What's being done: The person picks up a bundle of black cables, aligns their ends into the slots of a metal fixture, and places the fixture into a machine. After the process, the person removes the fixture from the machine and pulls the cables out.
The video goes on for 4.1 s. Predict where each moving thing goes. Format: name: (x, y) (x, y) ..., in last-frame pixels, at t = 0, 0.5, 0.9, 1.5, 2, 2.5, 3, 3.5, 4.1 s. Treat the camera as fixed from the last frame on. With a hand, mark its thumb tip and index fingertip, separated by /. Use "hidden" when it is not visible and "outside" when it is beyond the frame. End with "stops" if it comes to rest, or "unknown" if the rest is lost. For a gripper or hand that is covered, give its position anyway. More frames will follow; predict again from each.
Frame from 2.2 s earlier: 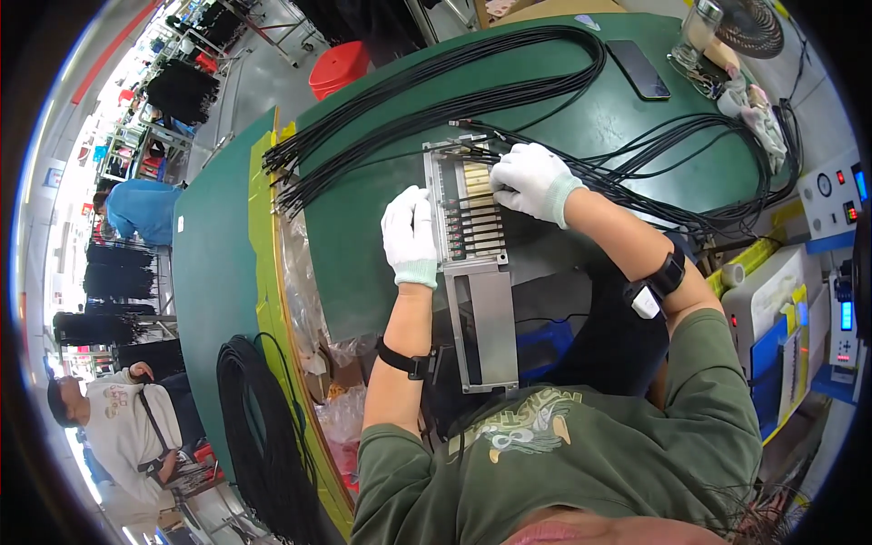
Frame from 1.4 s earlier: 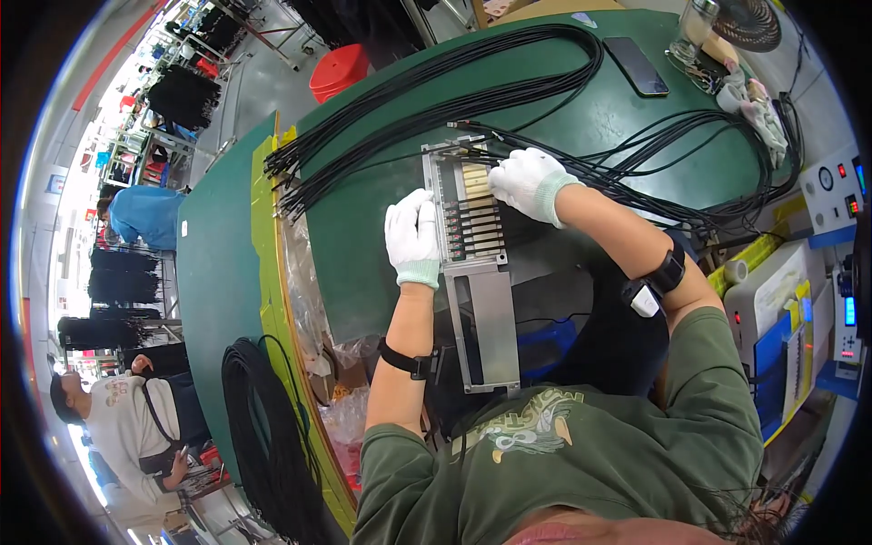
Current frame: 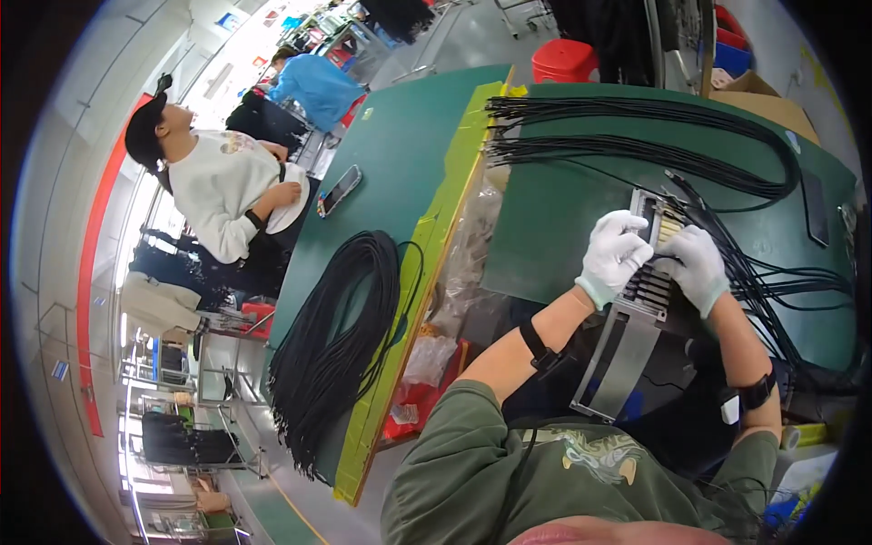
bundle of black cables: (756, 283) (763, 283) (780, 278) (787, 286) (779, 282) (773, 281) (789, 280) stops
left hand: (647, 251)/(642, 248) (640, 249)/(635, 247) (616, 224)/(615, 216) (638, 242)/(641, 227) (645, 242)/(643, 230) (639, 239)/(636, 238) (616, 218)/(617, 212) (647, 245)/(652, 226) (636, 227)/(633, 220)
right hand: (660, 271)/(662, 251) (670, 260)/(674, 248) (680, 246)/(682, 243) (669, 252)/(675, 250) (690, 230)/(695, 221) (664, 255)/(667, 246) (678, 240)/(683, 238) (671, 245)/(677, 244) (685, 229)/(692, 223)

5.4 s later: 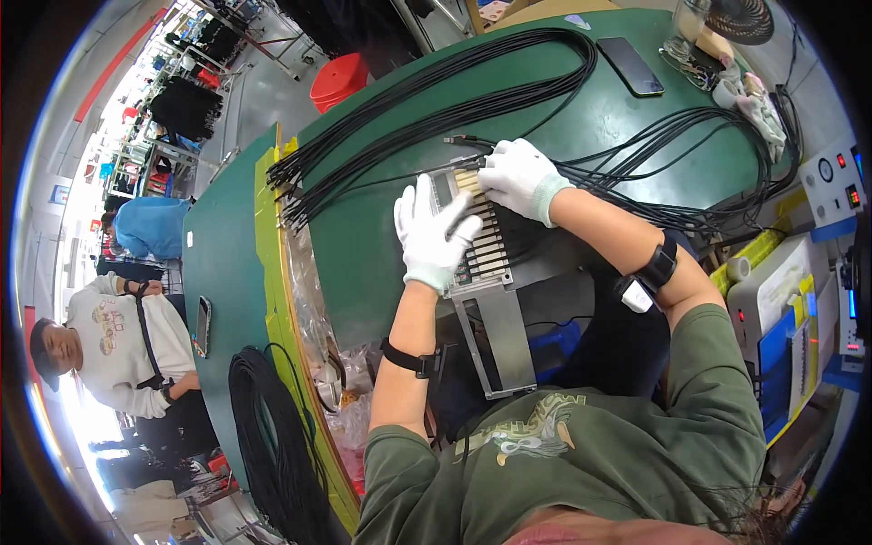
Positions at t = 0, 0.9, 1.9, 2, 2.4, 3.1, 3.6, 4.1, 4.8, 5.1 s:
bundle of black cables: (638, 150) (618, 168) (638, 147) (637, 147) (643, 143) (641, 145) (640, 145) (637, 146) (656, 135) (655, 137)
left hand: (460, 212)/(455, 193) (439, 203)/(435, 202) (428, 203)/(429, 189) (468, 210)/(461, 189) (469, 213)/(464, 192) (446, 205)/(444, 203) (427, 202)/(429, 198) (420, 197)/(423, 191) (465, 205)/(460, 185) (464, 203)/(460, 185)
right hand: (489, 193)/(493, 185) (495, 186)/(490, 176) (491, 186)/(495, 183) (493, 187)/(496, 182) (502, 141)/(509, 136) (462, 214)/(466, 202) (477, 197)/(474, 187) (485, 174)/(489, 170) (500, 145)/(504, 139) (510, 144)/(514, 136)

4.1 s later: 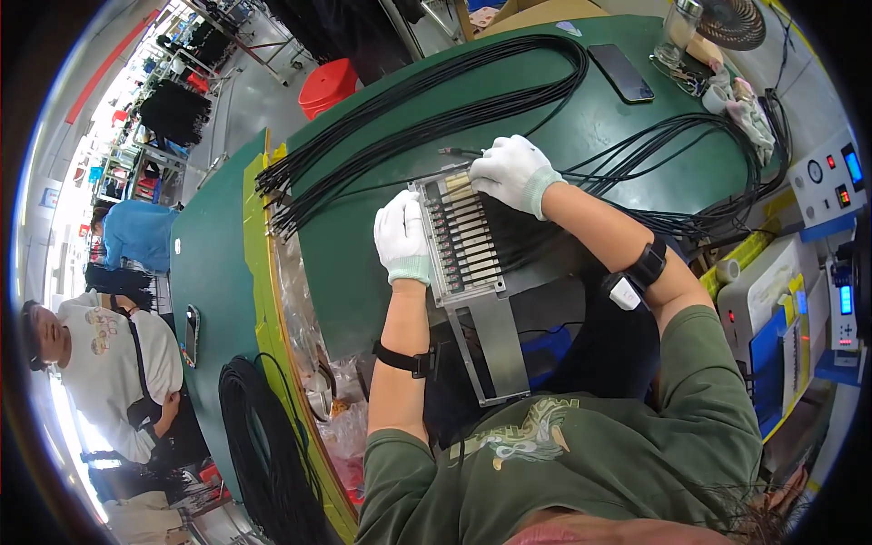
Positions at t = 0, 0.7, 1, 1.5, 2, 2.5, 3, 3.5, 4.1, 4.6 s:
bundle of black cables: (629, 153) (647, 142) (647, 144) (612, 177) (629, 155) (625, 153) (628, 145) (614, 169) (618, 165) (627, 161)
left hand: (412, 204)/(414, 198) (457, 213)/(452, 192) (456, 210)/(451, 192) (443, 203)/(443, 208) (409, 198)/(411, 192) (448, 204)/(440, 185) (450, 211)/(442, 187) (444, 199)/(432, 185) (428, 199)/(427, 201) (406, 197)/(408, 195)
right hand: (477, 182)/(481, 178) (492, 152)/(496, 146) (502, 151)/(506, 143) (456, 207)/(454, 198) (480, 173)/(486, 172) (476, 179)/(482, 176) (474, 149)/(482, 142) (460, 187)/(457, 181) (473, 185)/(473, 172) (483, 186)/(477, 178)

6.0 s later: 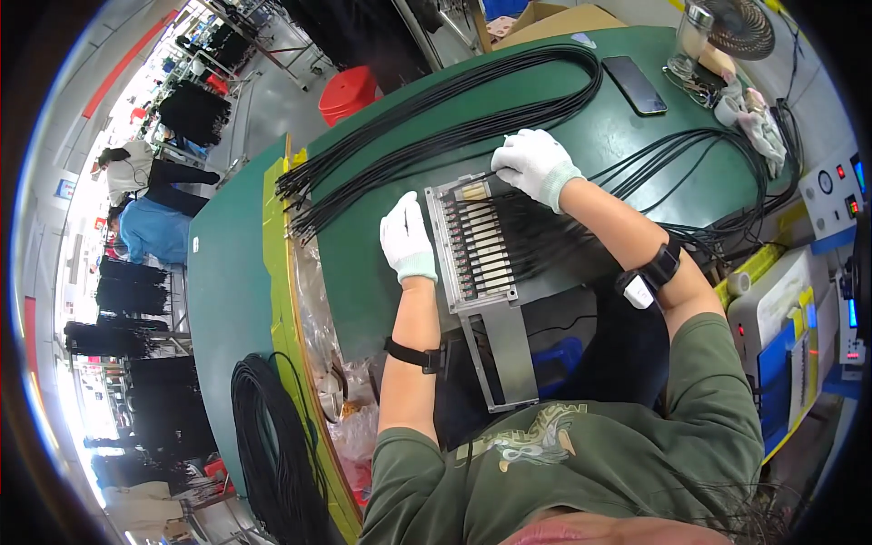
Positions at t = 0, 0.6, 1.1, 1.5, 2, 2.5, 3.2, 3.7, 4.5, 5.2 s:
metal slotted fixture with hinged lid: (478, 270) (480, 269) (487, 270) (485, 268) (486, 268) (485, 269) (482, 271) (479, 274) (472, 243) (469, 237)
left hand: (411, 203)/(412, 196) (435, 202)/(435, 191) (470, 208)/(464, 186) (472, 210)/(466, 188) (477, 212)/(468, 190) (479, 212)/(467, 186) unknown
right hand: (503, 171)/(503, 168) (503, 176)/(498, 172) (497, 196)/(483, 192) (497, 194)/(482, 191) (499, 194)/(486, 193) (493, 190)/(480, 176) (492, 199)/(478, 180) (531, 331)/(491, 330) (497, 207)/(487, 184) (797, 381)/(801, 380)

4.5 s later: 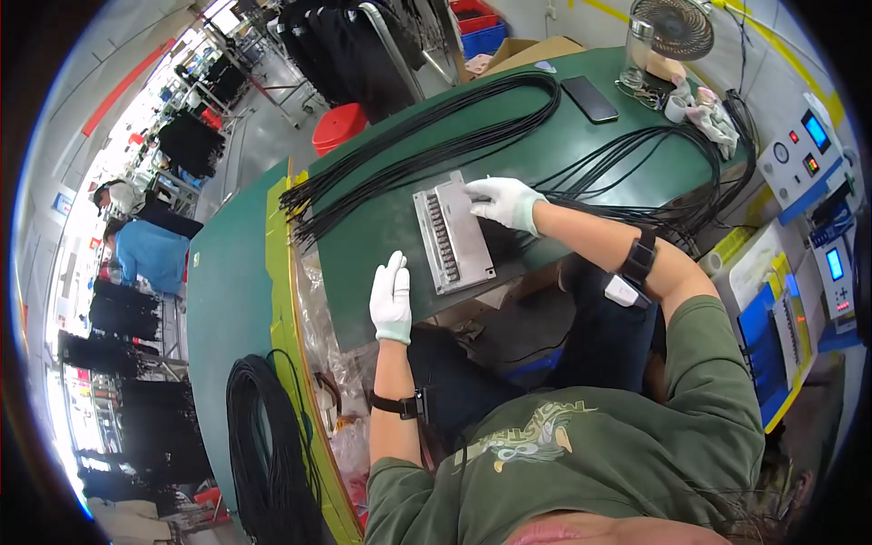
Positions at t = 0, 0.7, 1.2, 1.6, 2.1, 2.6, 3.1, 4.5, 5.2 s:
metal slotted fixture with hinged lid: (454, 234) (451, 227) (451, 227) (451, 227) (451, 227) (438, 213) (452, 217) hidden (788, 331)
metal slotted fixture with hinged lid: hidden (780, 324) (774, 329) (781, 324) (691, 258) (482, 257) (488, 262) (468, 203) (456, 203)
bundle of black cables: (606, 166) (606, 166) (606, 166) (606, 166) (606, 166) (613, 155) (619, 155) (760, 448) (738, 367)
bundle of black cables: hidden (720, 361) (694, 365) (705, 361) (653, 342) (540, 301) (563, 301) (574, 300) (558, 303)
left hand: (403, 271)/(399, 255) (400, 331)/(510, 264) (409, 255)/(469, 234) (458, 260)/(511, 244) (613, 345)/(629, 261) (468, 289)/(473, 269) (476, 289)/(478, 273) (433, 213)/(445, 204) (420, 215)/(428, 205)
right hand: (473, 205)/(464, 187) (787, 341)/(792, 341) (794, 344)/(806, 348) (801, 347)/(809, 355) (780, 233)/(760, 214) (462, 194)/(458, 169) (428, 207)/(445, 180) unknown

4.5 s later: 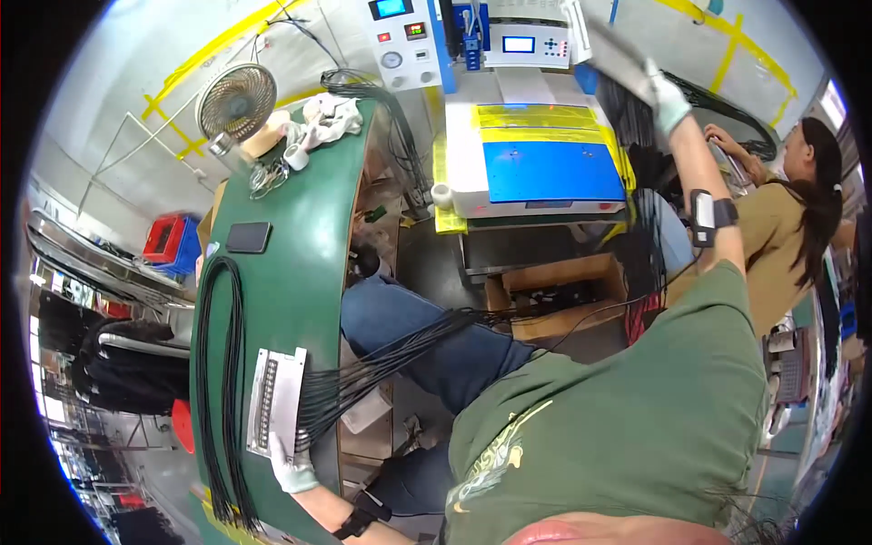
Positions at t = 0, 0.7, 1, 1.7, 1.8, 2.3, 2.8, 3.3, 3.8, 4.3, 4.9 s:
metal slotted fixture with hinged lid: (608, 52) (545, 136) (550, 135) (548, 119) (548, 119) (548, 119) (548, 119) hidden hidden hidden hidden
metal slotted fixture with hinged lid: (277, 402) (274, 408) (276, 405) (272, 408) (273, 409) (278, 405) (298, 404) (302, 400) (281, 441) (299, 434) (304, 433)
bundle of black cables: (644, 204) (556, 202) (560, 204) (556, 188) (556, 188) (556, 188) (556, 188) (556, 188) hidden hidden hidden
bundle of black cables: (402, 354) (402, 365) (406, 362) (406, 366) (407, 363) (406, 356) (392, 372) (366, 379) (345, 416) (369, 361) (316, 394)
left hand: (269, 435)/(270, 418) (268, 444)/(267, 429) (270, 441)/(269, 426) (277, 448)/(266, 435) (274, 448)/(266, 435) (290, 445)/(274, 433) (321, 445)/(287, 448) (331, 437)/(299, 454) outside/(263, 527) (334, 468)/(290, 471) (332, 449)/(287, 450)
right hand: (644, 60)/(635, 69) (570, 123)/(581, 119) (573, 119)/(586, 118) (611, 152)/(609, 141) (624, 182)/(616, 161) (623, 150)/(624, 137) (307, 322)/(316, 326) (298, 346)/(314, 336) (316, 457)/(285, 457) (373, 347)/(379, 333) (317, 392)/(330, 412)

